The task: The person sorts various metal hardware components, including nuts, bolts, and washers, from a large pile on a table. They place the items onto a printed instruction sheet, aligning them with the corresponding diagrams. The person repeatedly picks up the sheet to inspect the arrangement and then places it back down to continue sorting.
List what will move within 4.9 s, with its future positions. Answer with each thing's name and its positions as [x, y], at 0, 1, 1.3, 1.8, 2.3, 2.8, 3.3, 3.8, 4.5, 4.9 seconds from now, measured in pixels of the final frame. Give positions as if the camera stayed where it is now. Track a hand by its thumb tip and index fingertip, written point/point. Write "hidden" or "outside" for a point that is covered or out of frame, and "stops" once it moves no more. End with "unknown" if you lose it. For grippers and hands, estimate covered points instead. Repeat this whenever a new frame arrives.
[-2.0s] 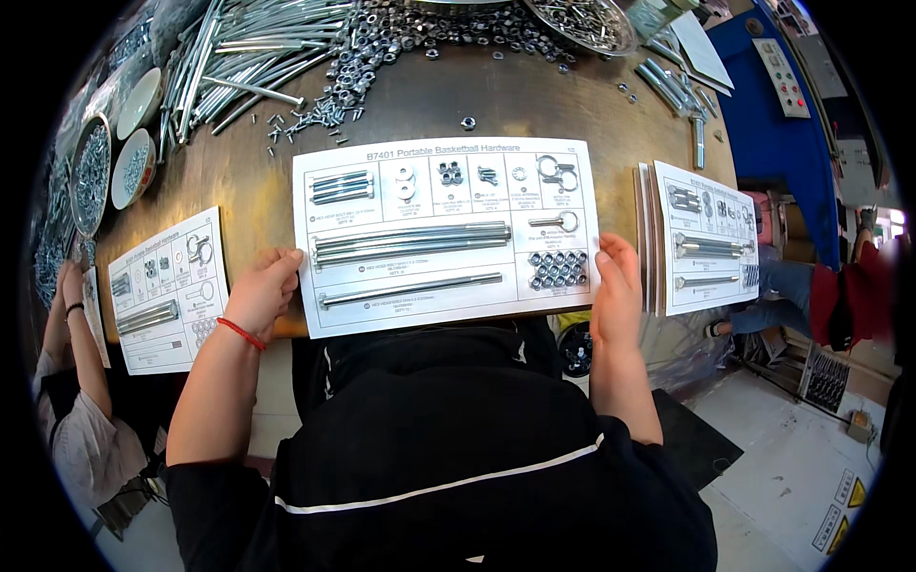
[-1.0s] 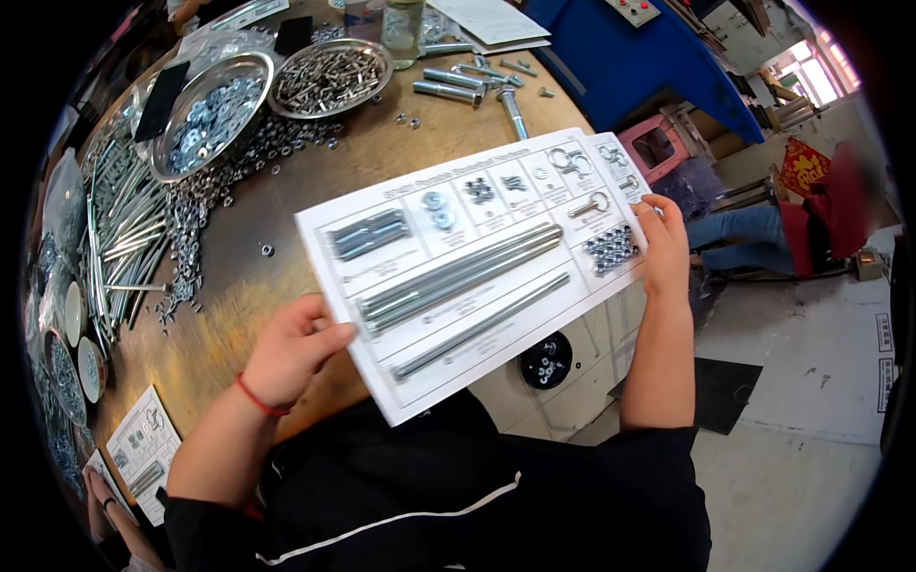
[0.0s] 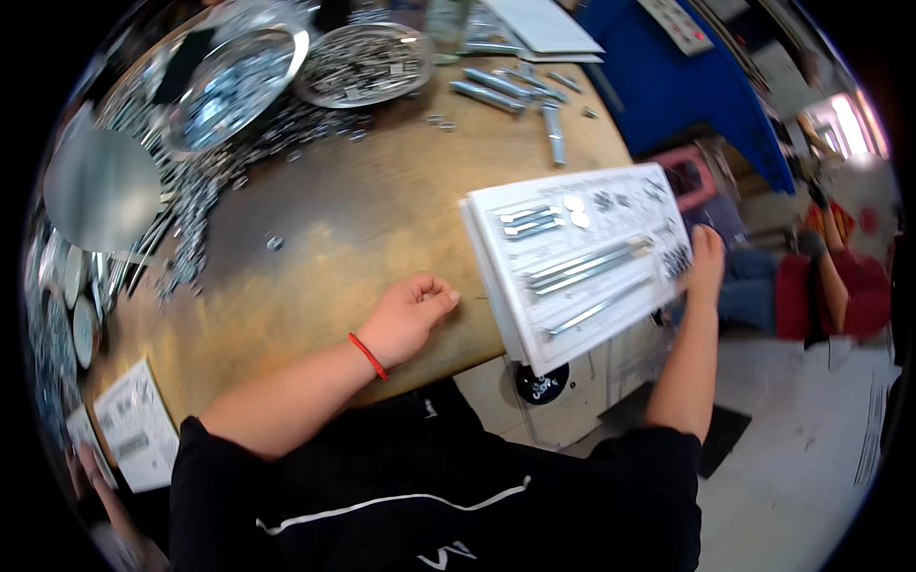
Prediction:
printed hardware sheet with parts: [590, 260] [625, 239] stops
printed hardware sheet with parts: [136, 426] [160, 412] [181, 402] [290, 336] [308, 319] stops
small stack of flat washers: hidden hidden hidden hidden [245, 76] [224, 75] [225, 379] [252, 389] [250, 425] [255, 289]
small stack of flat washers: hidden hidden hidden hidden hidden hidden hidden hidden [266, 417] [243, 397]
small stack of flat washers: hidden hidden hidden hidden hidden hidden hidden hidden [246, 425] [226, 402]
left hand: [460, 296]/[460, 304] [140, 471]/[145, 466] [153, 469]/[160, 473] [229, 435]/[232, 440] [218, 418]/[221, 433] [141, 380]/[150, 380] [195, 335]/[231, 303] [246, 376]/[280, 371] [273, 429]/[288, 408] [252, 407]/[264, 393]
right hand: [697, 230]/[701, 226] [173, 365]/[164, 342] [209, 333]/[205, 310] [371, 218]/[379, 200] [258, 76]/[247, 77] [221, 81]/[228, 72] [240, 387]/[229, 372] [265, 387]/[253, 378] [279, 427]/[257, 410] [264, 294]/[271, 278]

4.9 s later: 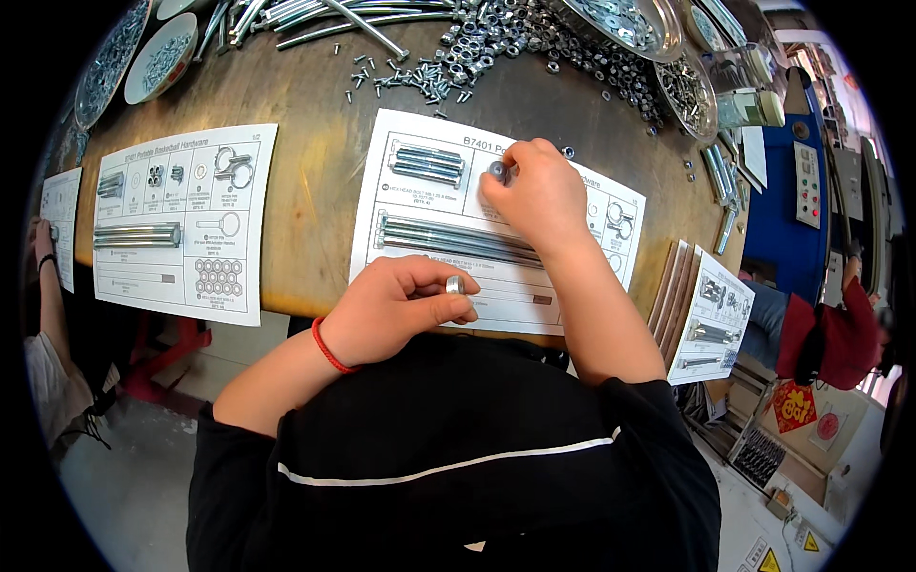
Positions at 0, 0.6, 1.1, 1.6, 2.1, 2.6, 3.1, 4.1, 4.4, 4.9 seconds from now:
small stack of flat washers: [458, 286] [498, 329] [504, 189] [493, 188] stops
small stack of flat washers: [451, 286] [485, 329] [447, 308] [403, 300] [166, 181] [134, 181] stops
long steel bolt: [369, 29] [369, 29] [369, 29] [369, 29] [369, 29] [369, 29] [363, 35] [475, 294] [476, 293] [505, 289]
left hand: [461, 303]/[473, 291] [486, 351]/[499, 326] [455, 329]/[464, 306] [428, 319]/[439, 288] [297, 385]/[309, 349] [257, 377]/[270, 349] [368, 43]/[378, 38] [384, 283]/[378, 266] [367, 279]/[362, 262] [328, 277]/[322, 251]
right hand: [493, 179]/[508, 168] [501, 340]/[492, 314] [492, 197]/[514, 194] [433, 306]/[402, 281] [173, 189]/[173, 169] [159, 197]/[162, 170] [607, 216]/[610, 218] [541, 297]/[547, 286] [542, 304]/[546, 297] [688, 105]/[686, 96]

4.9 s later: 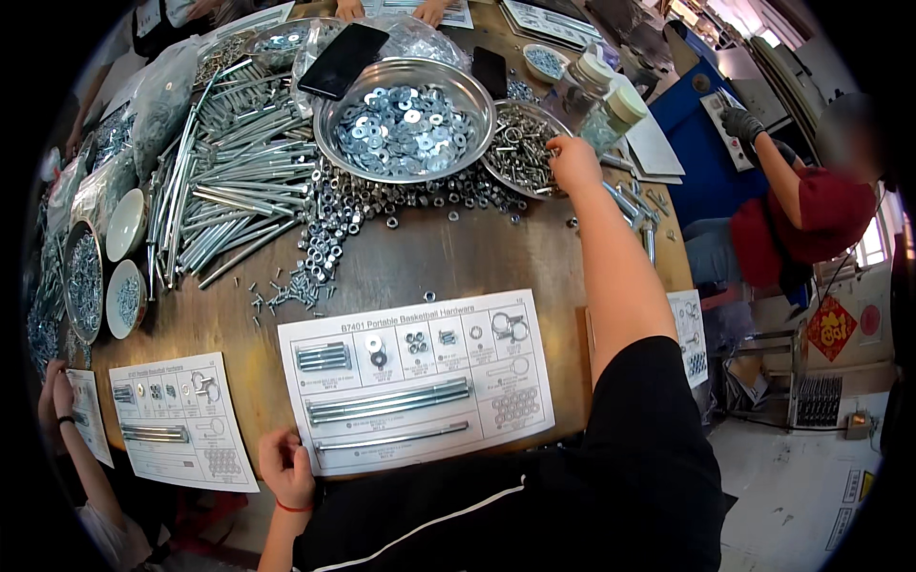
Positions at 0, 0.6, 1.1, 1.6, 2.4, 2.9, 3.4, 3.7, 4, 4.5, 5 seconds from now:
metal pin with pull ring: [551, 149] [570, 137] [508, 367] [531, 409] [512, 368] stops
handful of steel lock nuts: hidden hidden hidden hidden hidden hidden hidden [450, 251] [458, 253] [469, 254] [472, 255]
left hand: [299, 448]/[288, 431] [303, 450]/[296, 437] [483, 367]/[488, 356] [523, 403]/[519, 405] [490, 368]/[491, 362] [387, 227]/[351, 191] [410, 266]/[399, 206] [419, 272]/[411, 239] [409, 276]/[402, 257] [413, 273]/[404, 261] [402, 274]/[397, 253]
right hand: [554, 158]/[549, 149] [569, 132]/[567, 135] [522, 360]/[514, 353] [540, 405]/[538, 401] [521, 364]/[519, 359] [468, 220]/[480, 200] [457, 248]/[453, 206] [452, 263]/[449, 242] [457, 266]/[455, 250] [473, 260]/[476, 254] [467, 263]/[464, 251]

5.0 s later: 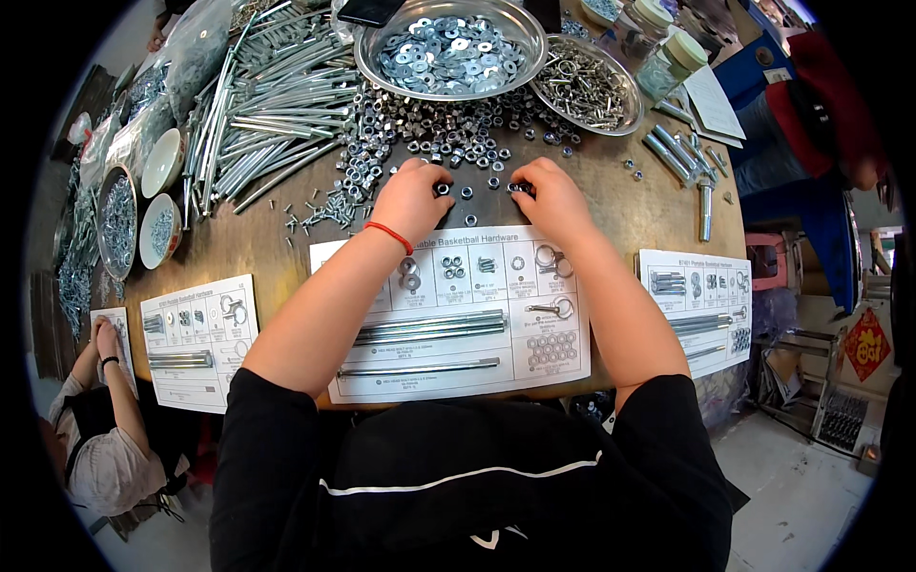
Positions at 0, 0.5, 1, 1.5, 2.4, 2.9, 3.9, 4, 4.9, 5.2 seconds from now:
handful of steel lock nuts: [441, 189] [444, 177] [532, 324] [542, 341] stops
handful of steel lock nuts: [521, 187] [496, 186] [568, 332] stops
handful of steel lock nuts: hidden hidden hidden hidden [486, 165] [473, 168] [551, 353] [549, 345] [542, 352] [542, 352]
handful of steel lock nuts: hidden hidden hidden hidden [502, 162] [524, 168] [571, 352] stops
handful of steel lock nuts: hidden hidden hidden hidden hidden hidden hidden hidden [455, 189] [466, 147]
handful of steel lock nuts: hidden hidden hidden hidden hidden hidden hidden hidden [499, 180] [512, 156]
left hand: [446, 202]/[443, 180] [450, 188]/[443, 178] [523, 330]/[526, 317] [484, 245]/[467, 216] [489, 176]/[479, 160] [477, 174]/[465, 165] [541, 362]/[547, 336] [536, 355]/[541, 331] [451, 183]/[437, 186] [464, 154]/[456, 145]
right hand: [515, 196]/[513, 183] [494, 196]/[488, 183] [567, 337]/[565, 323] [575, 286]/[576, 263] [503, 166]/[500, 154] [517, 175]/[516, 164] [565, 355]/[570, 335] [563, 353]/[564, 329] [503, 183]/[505, 176] [507, 163]/[512, 155]

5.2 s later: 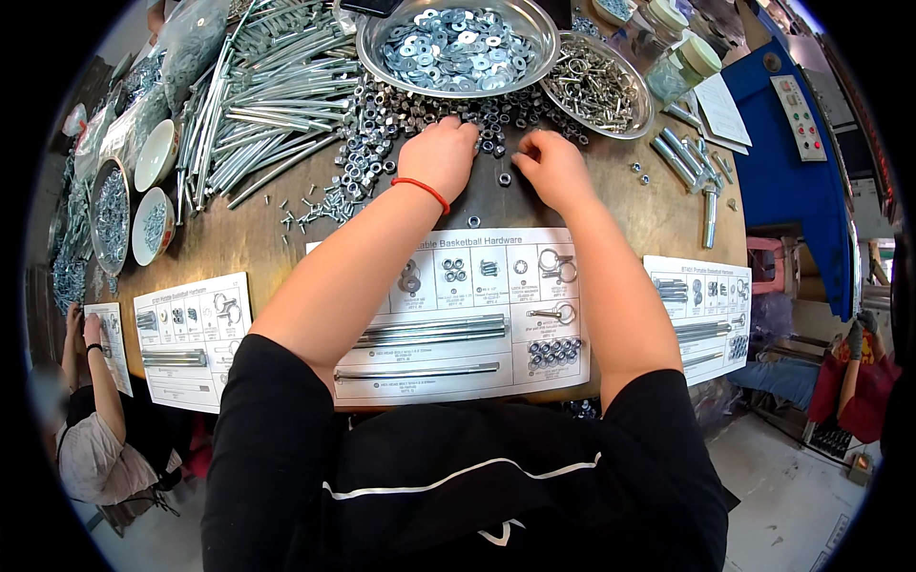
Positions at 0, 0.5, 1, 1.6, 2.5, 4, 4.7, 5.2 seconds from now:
printed hardware sheet with parts: [452, 317] [452, 317] [452, 317] [452, 317] [452, 317] [452, 317] [461, 315] [567, 339]
handful of steel lock nuts: [474, 143] [438, 170] [455, 183] [439, 196] [526, 376] [541, 362] stops
handful of steel lock nuts: [521, 154] [516, 162] [515, 159] [502, 160] [569, 365] stops
left hand: [472, 151]/[464, 141] [440, 178]/[436, 165] [454, 191]/[452, 178] [441, 207]/[433, 190] [519, 383]/[525, 371] [532, 376]/[539, 333] [268, 321]/[284, 306] [342, 354]/[400, 317]
right hand: [516, 162]/[521, 154] [513, 169]/[518, 160] [510, 168]/[513, 151] [500, 170]/[504, 150] [566, 368]/[564, 358] [567, 365]/[564, 334] [579, 343]/[590, 315] [683, 352]/[694, 334]

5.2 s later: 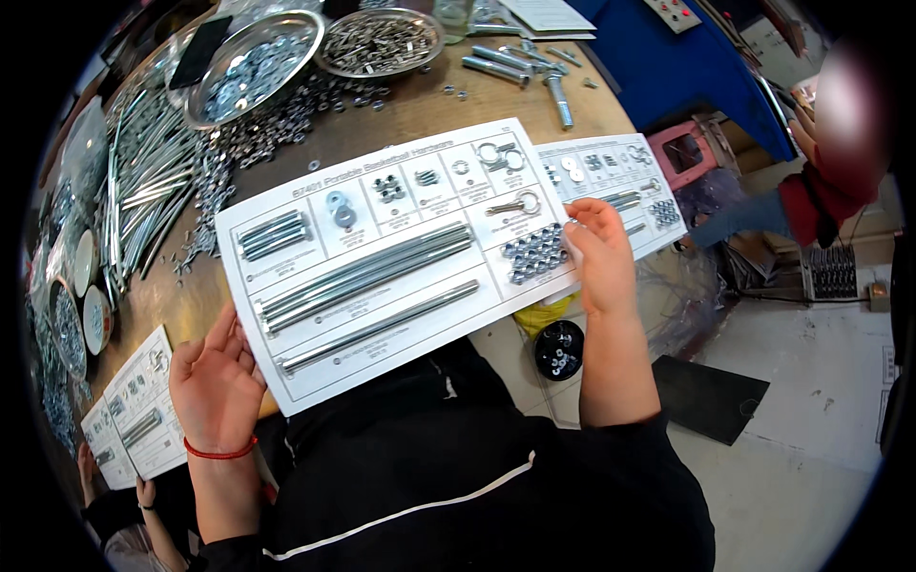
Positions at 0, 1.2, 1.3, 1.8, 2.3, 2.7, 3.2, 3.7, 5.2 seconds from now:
printed hardware sheet with parts: [404, 260] [587, 195] stops
printed hardware sheet with parts: [146, 406] [146, 406] [146, 406] [193, 388] [225, 371] [317, 299] [331, 294] stops
long steel bolt: hidden hidden hidden hidden hidden hidden hidden [161, 189] [343, 341]
left hand: [198, 337]/[243, 298] [325, 303]/[327, 267] [243, 366]/[231, 339] [168, 460]/[168, 455] [204, 454]/[202, 450] [276, 416]/[263, 419] [154, 205]/[150, 199] [152, 198]/[155, 190] [143, 322]/[146, 313]
right hand: [567, 226]/[574, 204] [682, 134]/[686, 127] [623, 91]/[620, 74] [214, 298]/[207, 275] [284, 250]/[285, 226] [415, 169]/[420, 156] [424, 159]/[428, 140] [482, 187]/[484, 164] [410, 305]/[405, 297]

